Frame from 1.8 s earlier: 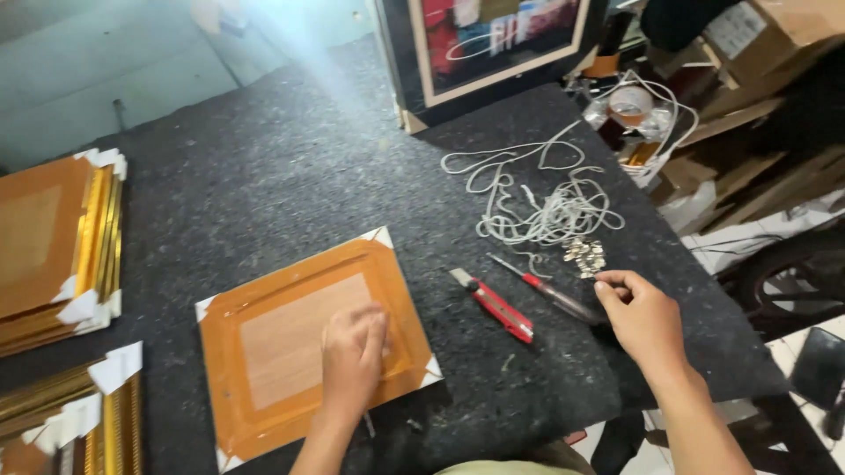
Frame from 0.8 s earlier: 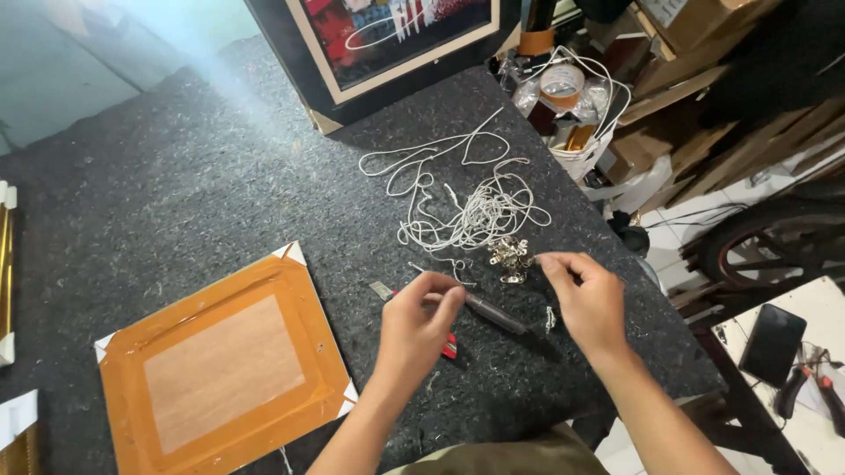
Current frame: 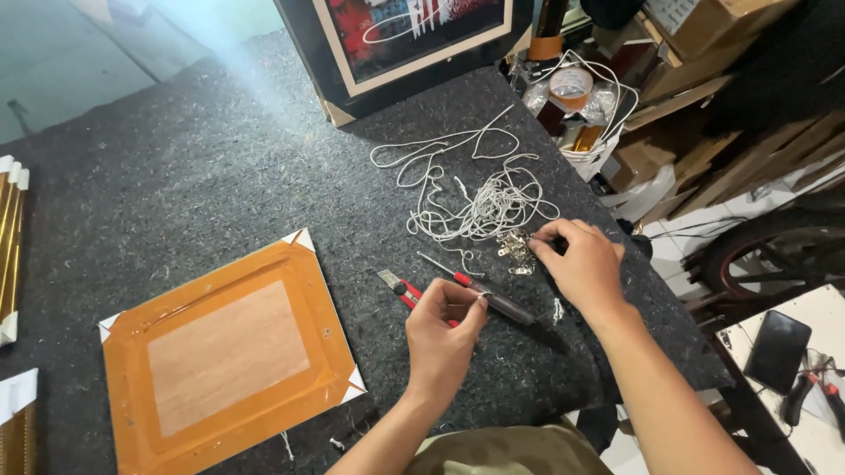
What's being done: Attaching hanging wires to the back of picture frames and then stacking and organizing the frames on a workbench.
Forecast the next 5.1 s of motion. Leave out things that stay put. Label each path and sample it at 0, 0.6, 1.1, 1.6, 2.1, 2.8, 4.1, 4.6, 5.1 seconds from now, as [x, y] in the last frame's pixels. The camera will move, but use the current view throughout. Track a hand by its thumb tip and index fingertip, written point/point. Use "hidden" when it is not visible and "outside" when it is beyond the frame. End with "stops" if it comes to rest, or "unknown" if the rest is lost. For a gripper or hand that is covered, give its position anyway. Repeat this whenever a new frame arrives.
small brass hanger clip: [482, 296] [482, 286] [490, 290] [496, 292] [507, 291] [520, 279] [502, 281] [509, 287] [509, 286]
left hand: [481, 303]/[476, 299] [486, 295]/[481, 289] [486, 292]/[488, 293] [494, 299]/[490, 294] [501, 297]/[500, 294] [515, 288]/[516, 281] [499, 288]/[494, 274] [502, 292]/[501, 286] [503, 291]/[503, 287]
right hand: [533, 247]/[536, 240] [546, 270]/[545, 259] [515, 284]/[503, 273] [504, 295]/[502, 288] [512, 289]/[508, 286] [529, 284]/[522, 273] [512, 291]/[511, 278] [516, 284]/[520, 269] [518, 282]/[526, 272]

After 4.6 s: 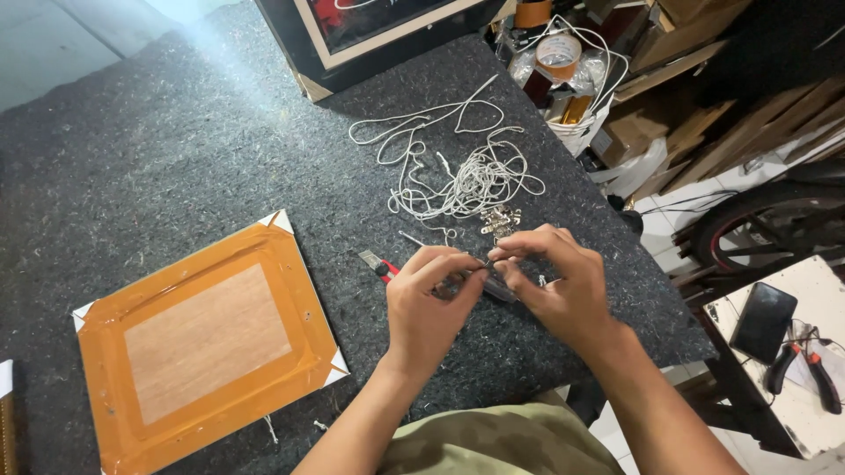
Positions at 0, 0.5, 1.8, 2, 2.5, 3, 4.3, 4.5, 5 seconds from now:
small brass hanger clip: [487, 265] [487, 264] [467, 261] [465, 257] [462, 257] [462, 258] [468, 259] [470, 259] [479, 262]
left hand: [481, 271]/[479, 265] [481, 270]/[480, 266] [458, 264]/[460, 269] [457, 264]/[458, 267] [454, 261]/[456, 266] [454, 263]/[456, 268] [460, 265]/[465, 271] [466, 266]/[470, 272] [470, 266]/[475, 273]
right hand: [495, 262]/[498, 247] [496, 260]/[504, 250] [516, 253]/[514, 237] [522, 231]/[525, 234] [523, 238]/[522, 222] [526, 232]/[530, 231] [473, 260]/[469, 249] [475, 263]/[471, 251] [480, 275]/[478, 255]

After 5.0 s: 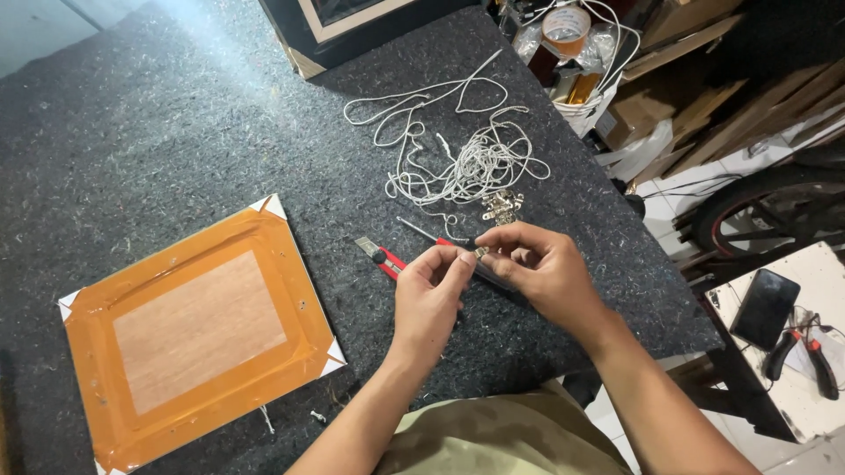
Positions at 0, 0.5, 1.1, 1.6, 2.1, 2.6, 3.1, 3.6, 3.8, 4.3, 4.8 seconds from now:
right hand: [481, 266]/[479, 245] [479, 267]/[476, 247] [521, 227]/[515, 215] [520, 234]/[512, 223] [525, 235]/[528, 226] [524, 226]/[524, 213] [526, 224]/[513, 216] [513, 231]/[516, 227] [512, 231]/[516, 230] [479, 249]/[487, 238] [473, 250]/[482, 242]

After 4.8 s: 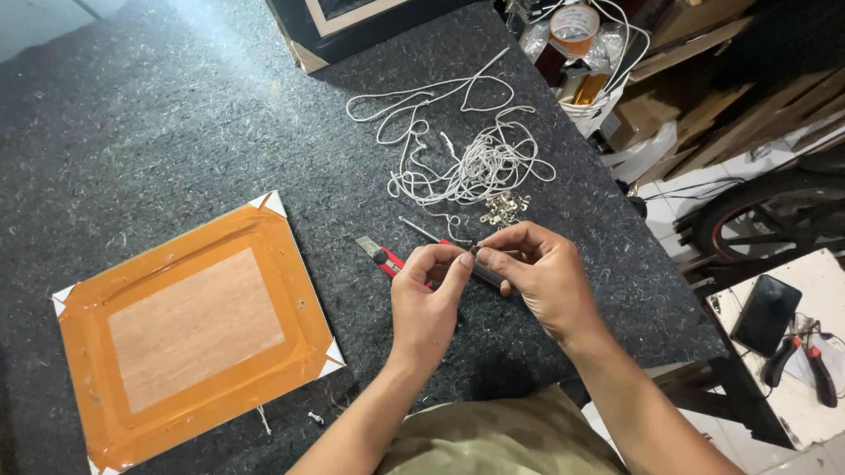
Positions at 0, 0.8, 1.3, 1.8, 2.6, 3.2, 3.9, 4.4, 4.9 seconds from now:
small brass hanger clip: [475, 249] [477, 253] [475, 250] [474, 251] [479, 255] [478, 254] [480, 254] [411, 269] [360, 330]
tiny metal hanger ring: [479, 247] [483, 249] [499, 239] [487, 248] [487, 253] [485, 252] [488, 250] [465, 271] [444, 291]
left hand: [465, 256]/[467, 258] [469, 257]/[472, 261] [466, 255]/[470, 259] [465, 256]/[470, 262] [470, 259]/[476, 267] [469, 260]/[473, 264] [470, 260]/[473, 266] [401, 277]/[402, 282] [350, 337]/[356, 348]
right hand: [477, 254]/[486, 246] [477, 264]/[483, 246] [500, 249]/[498, 231] [486, 262]/[489, 241] [491, 261]/[486, 248] [491, 264]/[488, 249] [488, 258]/[484, 244] [448, 316]/[446, 308] [411, 361]/[421, 360]

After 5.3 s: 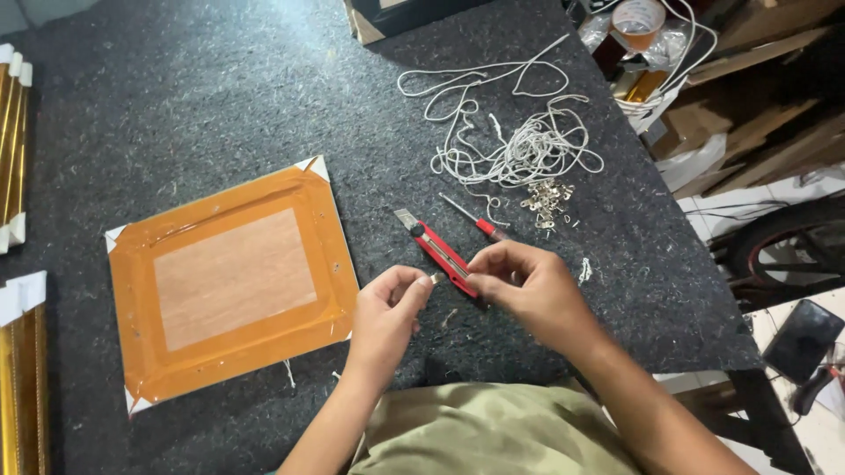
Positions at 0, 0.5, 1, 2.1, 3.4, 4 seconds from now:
small brass hanger clip: [437, 277] [487, 259] [487, 256] [510, 253] [510, 245] [520, 243]
tiny metal hanger ring: [469, 273] [495, 257] [492, 255] hidden hidden hidden
left hand: [427, 281]/[431, 285] [474, 256]/[473, 263] [475, 256]/[475, 267] [498, 254]/[499, 263] [499, 248]/[500, 257] [508, 244]/[513, 243]
right hand: [474, 283]/[471, 271] [496, 263]/[499, 249] [490, 269]/[491, 250] [502, 269]/[505, 249] [506, 251]/[522, 211] [530, 236]/[524, 192]

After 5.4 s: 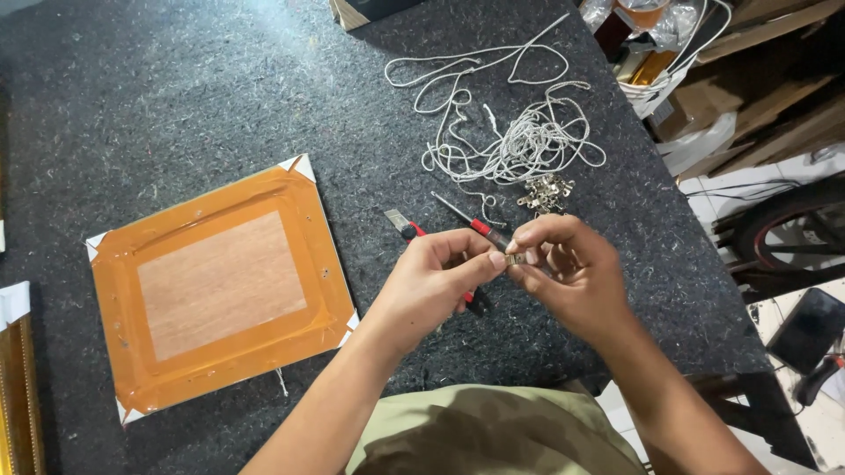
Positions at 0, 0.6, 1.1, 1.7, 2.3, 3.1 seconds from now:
small brass hanger clip: [515, 259] [516, 256] [514, 256] [513, 258] [521, 243] [515, 237]
left hand: [496, 263]/[499, 274] [500, 263]/[500, 272] [497, 264]/[500, 269] [495, 265]/[497, 273] [505, 250]/[513, 253] [509, 240]/[502, 240]
right hand: [506, 269]/[516, 242] [512, 266]/[521, 235] [514, 265]/[524, 222] [514, 267]/[522, 217] [521, 253]/[530, 194] [527, 228]/[541, 213]

